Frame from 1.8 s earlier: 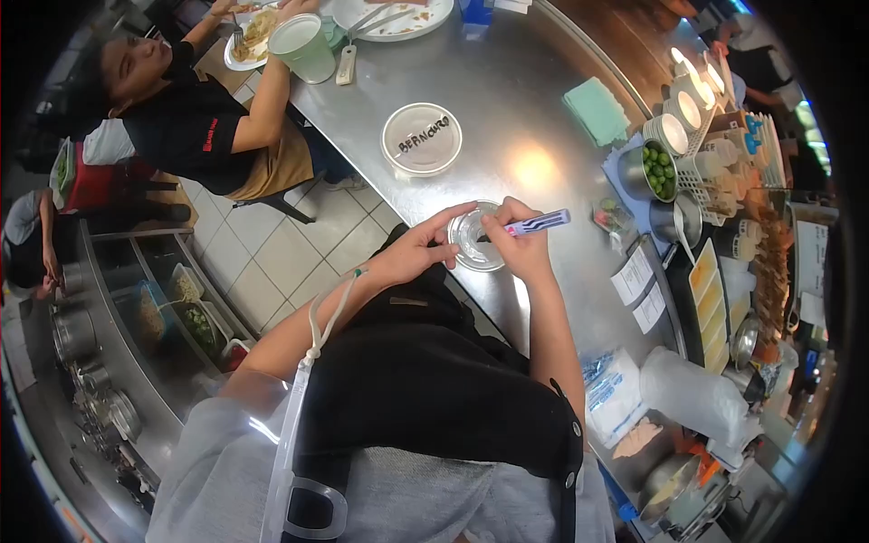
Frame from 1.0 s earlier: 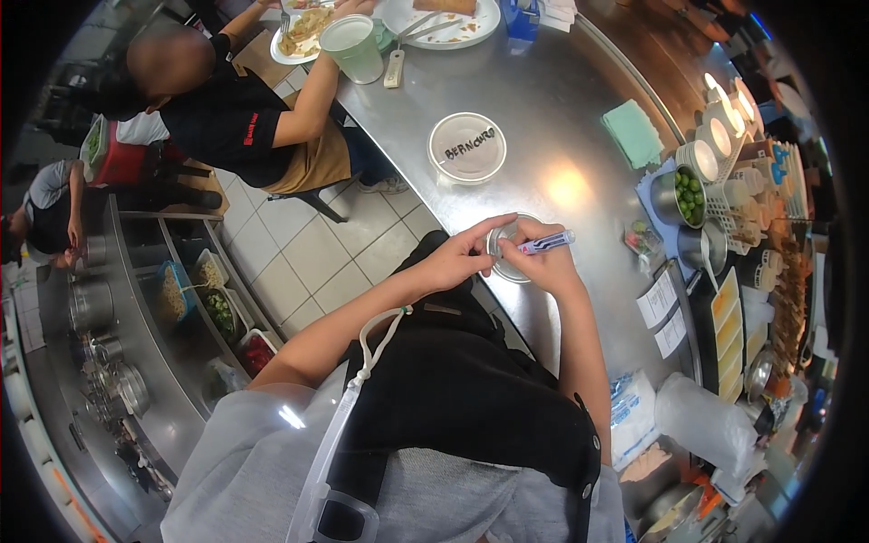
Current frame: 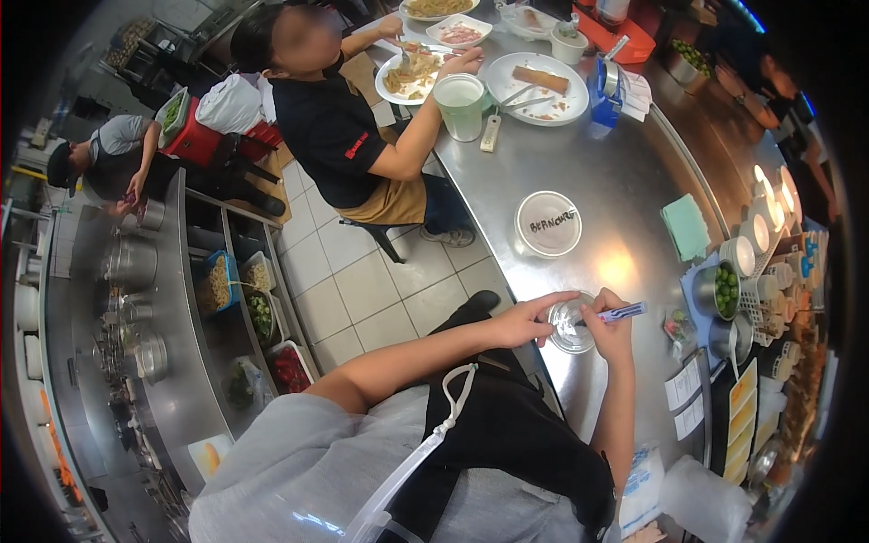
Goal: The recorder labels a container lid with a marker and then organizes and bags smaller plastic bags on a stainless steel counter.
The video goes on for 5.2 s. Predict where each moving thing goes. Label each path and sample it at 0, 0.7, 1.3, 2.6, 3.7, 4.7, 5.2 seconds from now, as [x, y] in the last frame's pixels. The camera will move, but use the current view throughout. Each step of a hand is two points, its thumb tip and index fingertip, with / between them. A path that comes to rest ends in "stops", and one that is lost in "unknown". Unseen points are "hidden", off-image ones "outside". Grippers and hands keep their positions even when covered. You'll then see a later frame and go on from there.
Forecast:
right hand: [581, 308]/[596, 319] [581, 307]/[597, 319] [580, 308]/[597, 320] [582, 310]/[598, 321] [587, 305]/[601, 317] [581, 304]/[588, 293] [579, 305]/[592, 323]

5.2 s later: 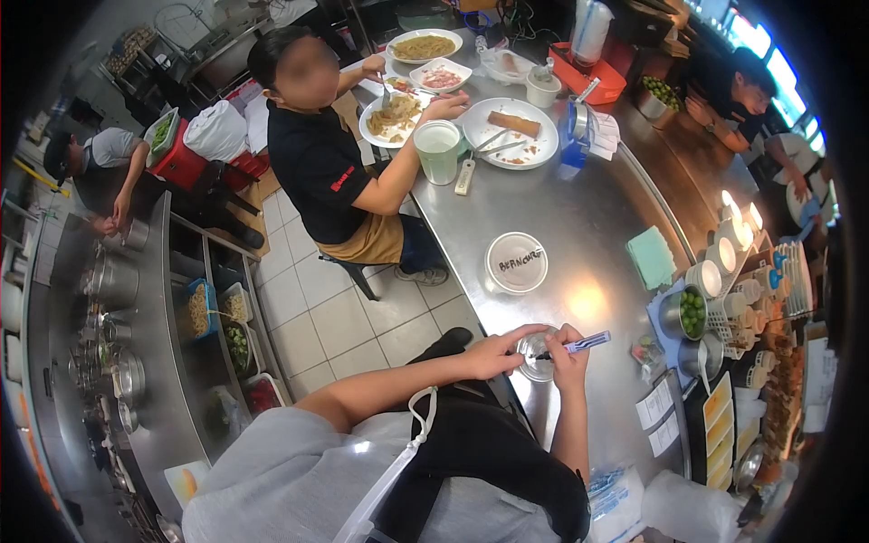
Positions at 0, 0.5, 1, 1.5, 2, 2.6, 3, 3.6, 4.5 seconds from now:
blue and white marker: [580, 345] [584, 347] [577, 349] [575, 347] [587, 343] [586, 341] [595, 355] [588, 350] [618, 357]
right hand: [546, 335]/[559, 352] [546, 337]/[559, 351] [543, 336]/[557, 350] [546, 339]/[559, 353] [553, 335]/[565, 349] [555, 335]/[567, 348] [566, 342]/[575, 356] [561, 338]/[574, 353] [592, 336]/[595, 348]

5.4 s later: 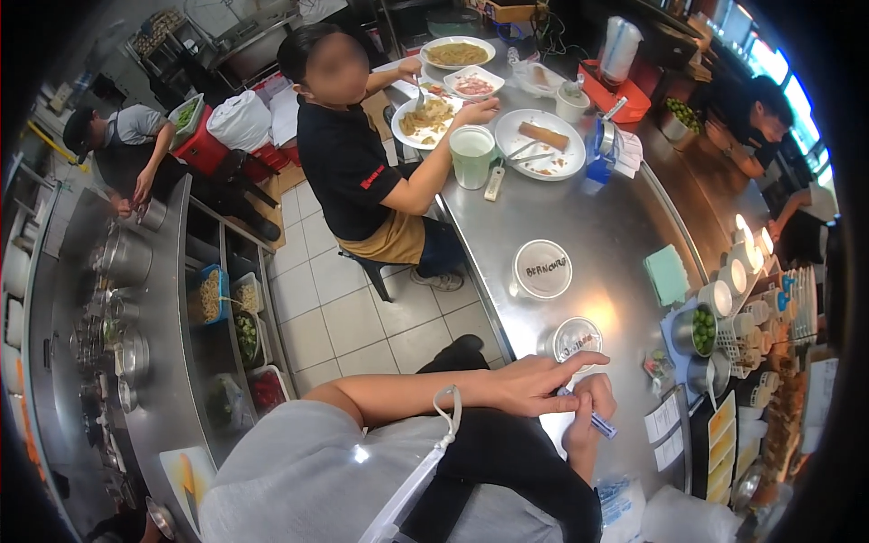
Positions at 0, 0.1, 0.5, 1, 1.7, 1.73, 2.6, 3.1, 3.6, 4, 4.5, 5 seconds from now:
blue and white marker: [592, 417] [589, 414] [586, 405] [565, 382] [639, 190] [639, 173] [603, 108] stops
small paper cup with clear lid: [577, 341] [577, 341] [577, 341] [577, 341] [577, 341] [577, 341] [577, 341] [583, 368] [579, 350] [590, 339] [585, 357] [587, 368]
wide lidded paper tub marked BEANCURD: [542, 269] [542, 269] [542, 269] [542, 269] [555, 278] [556, 276] [558, 282] [559, 290] [561, 336] [559, 357] [557, 350] [560, 350]
left hand: [576, 408]/[600, 357] [578, 411]/[600, 367] [569, 409]/[582, 382] [541, 377]/[553, 364] [544, 311]/[550, 258] [546, 307]/[553, 256] [544, 281]/[550, 254] [543, 283]/[550, 260] [552, 334]/[562, 319] [557, 340]/[568, 325] stops
right hand: [577, 393]/[571, 390] [583, 391]/[562, 389] [591, 383]/[558, 382] [558, 382]/[563, 374] [646, 201]/[649, 196] [644, 182]/[646, 177] [586, 318]/[607, 291] [568, 376]/[607, 342] [549, 356]/[608, 318] [560, 347]/[615, 315] [581, 343]/[614, 327] [606, 364]/[599, 366]

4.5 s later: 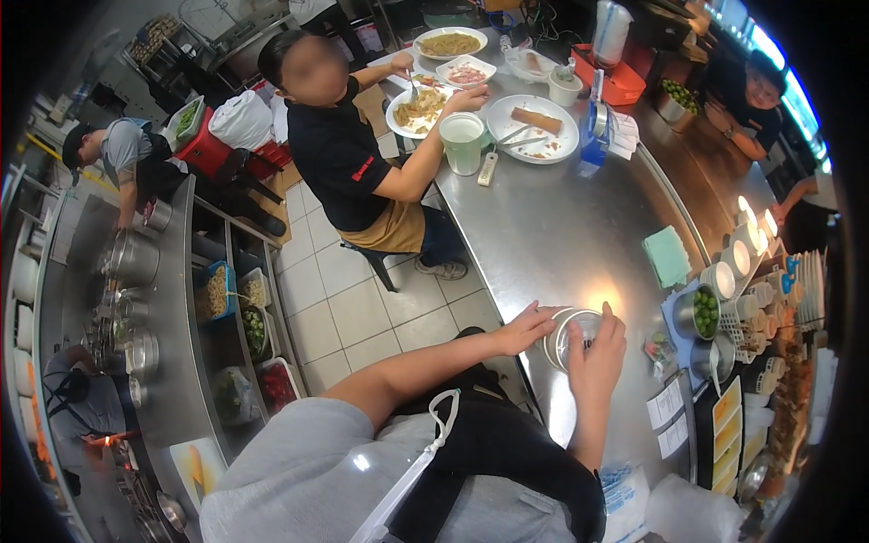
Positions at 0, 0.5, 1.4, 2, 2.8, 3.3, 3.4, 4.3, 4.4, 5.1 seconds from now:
small paper cup with clear lid: [580, 339] [584, 351] [584, 342] [589, 360] [635, 325] stops
wide lidded paper tub marked BEANCURD: [555, 334] [559, 334] [554, 337] [600, 330] stops
white paper order slip: [665, 405] [665, 405] [665, 405] [665, 405] [665, 405] [665, 405] [665, 405] [661, 403] [665, 409] [498, 245]
left hand: [554, 325]/[567, 308] [554, 326]/[568, 310] [553, 326]/[566, 312] [553, 340]/[560, 323] [542, 370]/[547, 355] [544, 364]/[540, 356] [542, 366]/[541, 357] [532, 363]/[543, 354] [530, 364]/[541, 355] [489, 258]/[491, 246]
right hand: [575, 325]/[609, 308] [603, 347]/[597, 349] [609, 353]/[600, 348] [591, 378]/[602, 370] [544, 366]/[552, 360] [555, 359]/[552, 357] [560, 355]/[565, 344] [664, 408]/[676, 417] [666, 410]/[675, 416] [569, 227]/[573, 227]

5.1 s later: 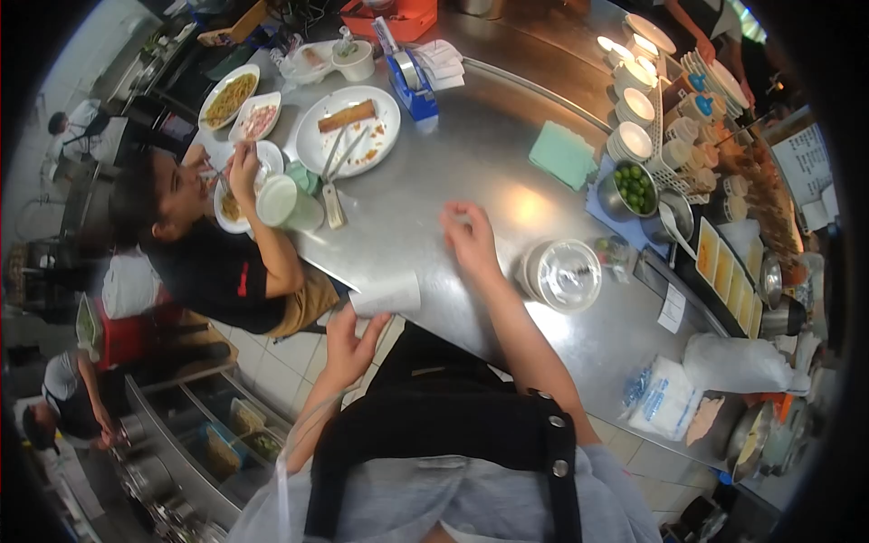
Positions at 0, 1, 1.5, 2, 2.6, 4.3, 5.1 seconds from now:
white paper order slip: [386, 295] [384, 234] [428, 260] [545, 306] [586, 243] stops
small clear bag of condiments: [614, 257] [614, 257] [614, 257] [614, 257] [594, 244] [590, 289] [590, 289]
left hand: [386, 313]/[381, 298] [376, 252]/[386, 240] [418, 278]/[430, 262] [542, 308]/[545, 250] [504, 266]/[513, 260] [637, 398]/[652, 374] [646, 388]/[627, 361]
right hand: [444, 213]/[447, 207] [441, 126]/[445, 133] [456, 264]/[456, 253] [575, 263]/[617, 244] [593, 261]/[603, 239] [696, 424]/[705, 418] [676, 410]/[692, 389]

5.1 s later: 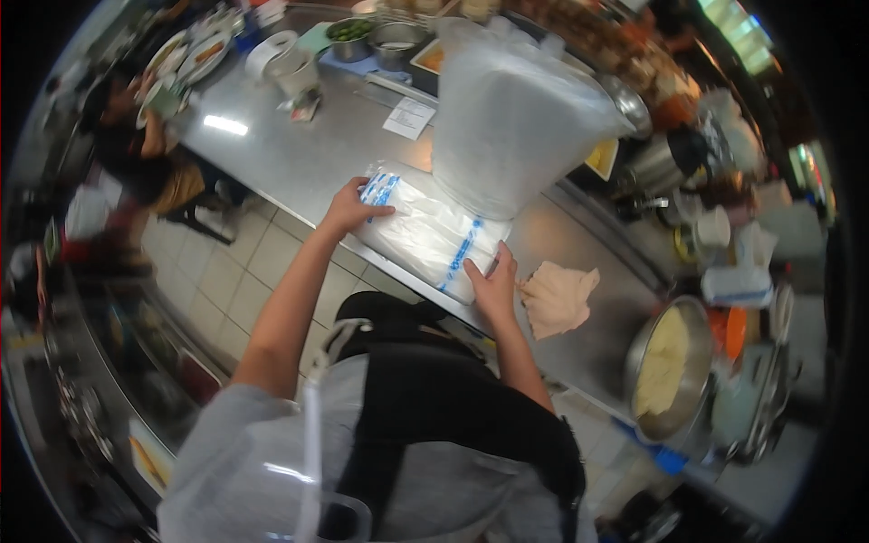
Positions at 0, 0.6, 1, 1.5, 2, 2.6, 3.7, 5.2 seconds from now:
pack of white plastic bags with blue print: [429, 229] [396, 228] [406, 226] [373, 209] [396, 223] [411, 222] [387, 202] [373, 220]
left hand: [388, 211]/[369, 185] [356, 208]/[347, 174] [396, 240]/[398, 196] [358, 180]/[370, 156] [363, 202]/[376, 184] [373, 257]/[382, 207] [349, 217]/[369, 198] [349, 205]/[363, 189]
right hand: [470, 264]/[502, 243] [448, 238]/[476, 215] [460, 254]/[508, 244] [441, 258]/[452, 251] [472, 265]/[493, 252] [462, 258]/[470, 243] [472, 252]/[459, 252] [461, 261]/[456, 260]

